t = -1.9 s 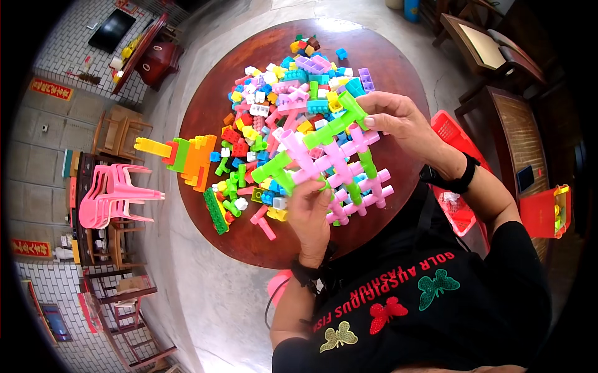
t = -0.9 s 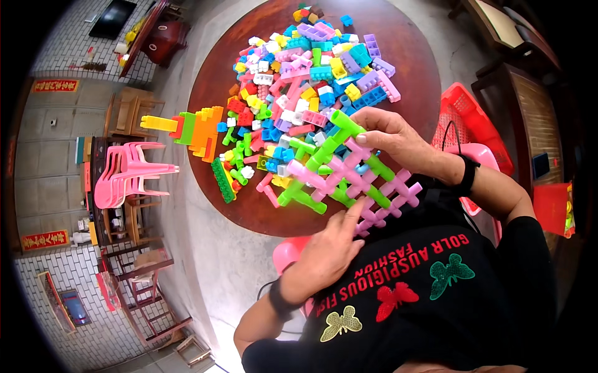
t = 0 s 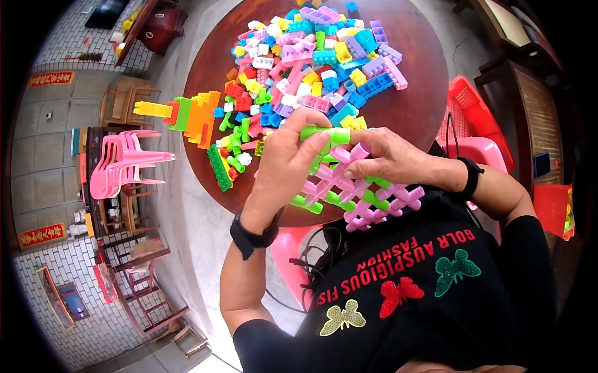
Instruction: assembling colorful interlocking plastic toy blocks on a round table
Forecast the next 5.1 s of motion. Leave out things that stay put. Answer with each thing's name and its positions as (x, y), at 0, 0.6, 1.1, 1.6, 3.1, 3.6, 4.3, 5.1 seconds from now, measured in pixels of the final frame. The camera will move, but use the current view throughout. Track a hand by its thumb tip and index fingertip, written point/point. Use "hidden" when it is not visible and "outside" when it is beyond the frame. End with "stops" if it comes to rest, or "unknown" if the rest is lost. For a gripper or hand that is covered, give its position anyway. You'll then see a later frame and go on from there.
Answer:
pink and green pipe-block lattice: (348, 183) (338, 189) (341, 204) (333, 191) (346, 193) (347, 194) (354, 201) (341, 184)
left hand: (325, 132)/(325, 128) (319, 142)/(331, 137) (327, 171)/(330, 157) (309, 151)/(311, 136) (331, 192)/(316, 181) (332, 191)/(319, 179) (338, 189)/(324, 180) (325, 180)/(319, 170)
right hand: (348, 172)/(343, 156) (346, 175)/(343, 161) (337, 188)/(331, 171) (326, 167)/(332, 152) (334, 171)/(316, 152) (341, 174)/(316, 159) (327, 174)/(318, 159) (345, 166)/(340, 136)

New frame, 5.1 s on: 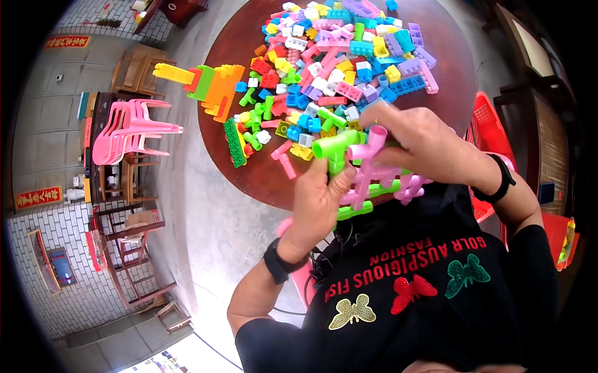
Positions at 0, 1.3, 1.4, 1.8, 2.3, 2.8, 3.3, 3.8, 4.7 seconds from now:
pink and green pipe-block lattice: (369, 173) (377, 212) (377, 212) (379, 216) (379, 209) (381, 208) (380, 211) (380, 209) (381, 218)
left hand: (354, 167)/(346, 156) (373, 218)/(372, 191) (373, 218)/(372, 192) (371, 219)/(374, 195) (371, 215)/(373, 192) (381, 212)/(366, 199) (366, 207)/(362, 209) (368, 204)/(363, 203) (359, 201)/(352, 192)
right hand: (376, 155)/(377, 125) (386, 212)/(384, 199) (387, 212)/(384, 199) (388, 215)/(388, 204) (389, 212)/(381, 194) (390, 206)/(389, 193) (388, 212)/(391, 201) (390, 203)/(391, 195) (382, 203)/(376, 186)

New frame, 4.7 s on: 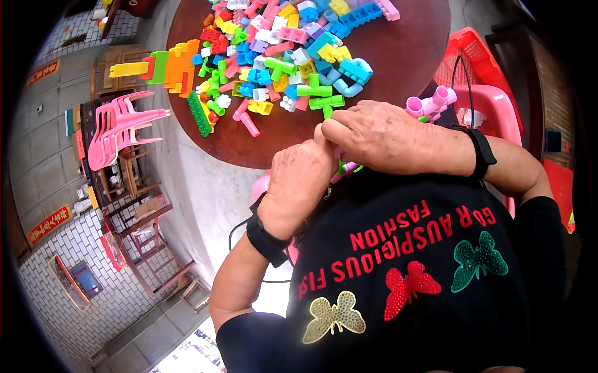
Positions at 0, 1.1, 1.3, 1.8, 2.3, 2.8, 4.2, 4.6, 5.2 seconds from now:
pink and green pipe-block lattice: (350, 166) (347, 167) (346, 161) (371, 137) (372, 141) (365, 117) (275, 52) (252, 74) (190, 114)
left hand: (325, 150)/(316, 141) (342, 170)/(333, 152) (346, 164)/(332, 149) (340, 162)/(323, 144) (348, 161)/(330, 147) (330, 127)/(297, 93) (228, 80)/(250, 53) (201, 103)/(215, 78) (176, 149)/(172, 131)
right hand: (346, 149)/(335, 131) (356, 159)/(352, 145) (355, 151)/(348, 138) (415, 114)/(401, 85) (404, 125)/(399, 100) (397, 86)/(400, 60) (345, 26)/(336, 22) (337, 17)/(333, 18) (277, 19)/(264, 20)

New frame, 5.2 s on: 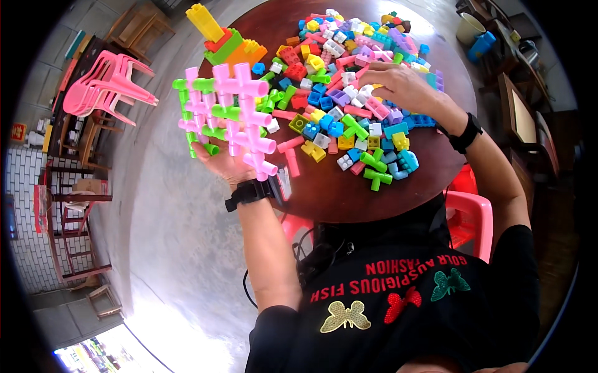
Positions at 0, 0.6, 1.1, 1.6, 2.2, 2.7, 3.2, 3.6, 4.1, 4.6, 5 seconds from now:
pink and green pipe-block lattice: (227, 114) (223, 109) (316, 104) (377, 130) (380, 135) (378, 135) (380, 137) (380, 137) (388, 147) (386, 138) (391, 144)
green T-shaped pipe connector: (355, 128) (349, 128) (415, 97) (457, 101) (449, 106) (442, 109) (442, 112) (443, 113) (449, 112) (452, 116) (457, 123)
left hand: (189, 142)/(197, 119) (183, 141)/(194, 111) (263, 108)/(296, 90) (330, 118)/(362, 114) (341, 129)/(362, 116) (363, 148)/(366, 126) (370, 149)/(368, 119) (375, 151)/(373, 119) (395, 165)/(394, 133) (368, 139)/(372, 128) (376, 148)/(371, 119)
right hand: (375, 87)/(363, 81) (357, 127)/(345, 111) (409, 111)/(404, 85) (445, 101)/(444, 83) (434, 112)/(436, 91) (435, 113)/(427, 92) (434, 115)/(426, 100) (435, 117)/(427, 101) (439, 123)/(434, 111) (441, 115)/(433, 112) (439, 113)/(434, 112)

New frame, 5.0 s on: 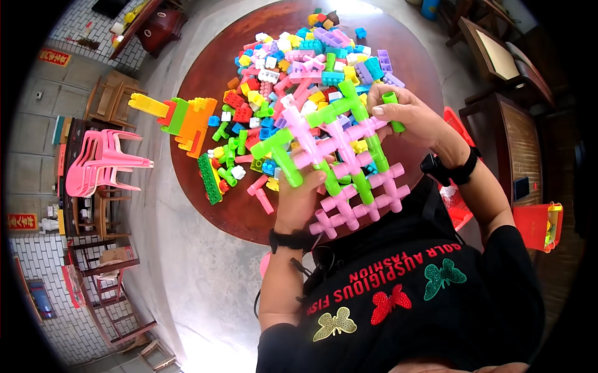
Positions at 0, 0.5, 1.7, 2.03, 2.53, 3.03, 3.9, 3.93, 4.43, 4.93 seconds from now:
pink and green pipe-block lattice: (338, 159) (338, 173) (343, 175) (341, 178) stops
green T-shaped pipe connector: (393, 112) (387, 127) (386, 134) (387, 134) (386, 138) (385, 143) stops
left hand: (323, 170)/(316, 139) (295, 155)/(306, 145) (294, 155)/(312, 145) (254, 164)/(321, 153) (272, 169)/(322, 160) (247, 165)/(318, 155) (238, 172)/(308, 144) (238, 171)/(308, 143) (240, 173)/(314, 152) (240, 175)/(316, 151)
right hand: (376, 106)/(374, 106) (368, 122)/(355, 121) (371, 133)/(342, 138) (380, 129)/(345, 138) (379, 135)/(348, 143) (377, 119)/(348, 144) (389, 95)/(347, 148) (389, 96)/(347, 149) (392, 98)/(346, 151) (392, 99)/(347, 154)

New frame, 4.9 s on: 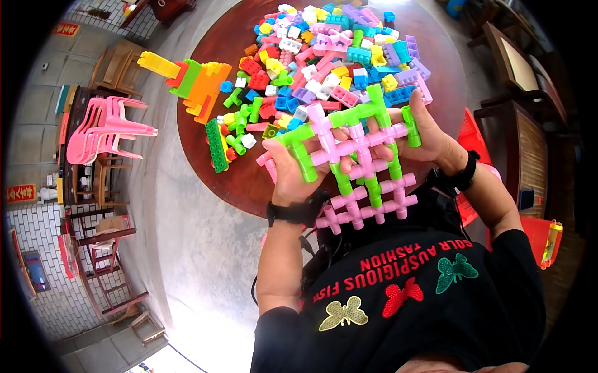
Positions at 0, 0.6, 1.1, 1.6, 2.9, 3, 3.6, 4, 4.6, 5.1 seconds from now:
pink and green pipe-block lattice: (358, 155) (358, 156) (357, 158) (354, 159) (362, 140) (364, 139) (311, 114) (309, 112) (235, 121) (268, 112)
green T-shaped pipe connector: (410, 127) (410, 127) (413, 131) (411, 132) (419, 104) (421, 105) (324, 51) (324, 50) (187, 83) (252, 49)
left hand: (253, 142)/(337, 126) (256, 143)/(336, 125) (283, 146)/(341, 135) (293, 139)/(343, 141) (335, 132)/(357, 119) (350, 140)/(365, 126) (304, 118)/(314, 105) (309, 122)/(315, 105) (232, 127)/(240, 115) (281, 125)/(280, 112)
right hand: (422, 82)/(370, 132) (423, 84)/(370, 133) (405, 119)/(365, 128) (402, 117)/(366, 128) (431, 61)/(377, 92) (432, 60)/(375, 92) (392, 99)/(366, 107) (380, 120)/(365, 109) (386, 106)/(383, 101) (372, 160)/(357, 159)

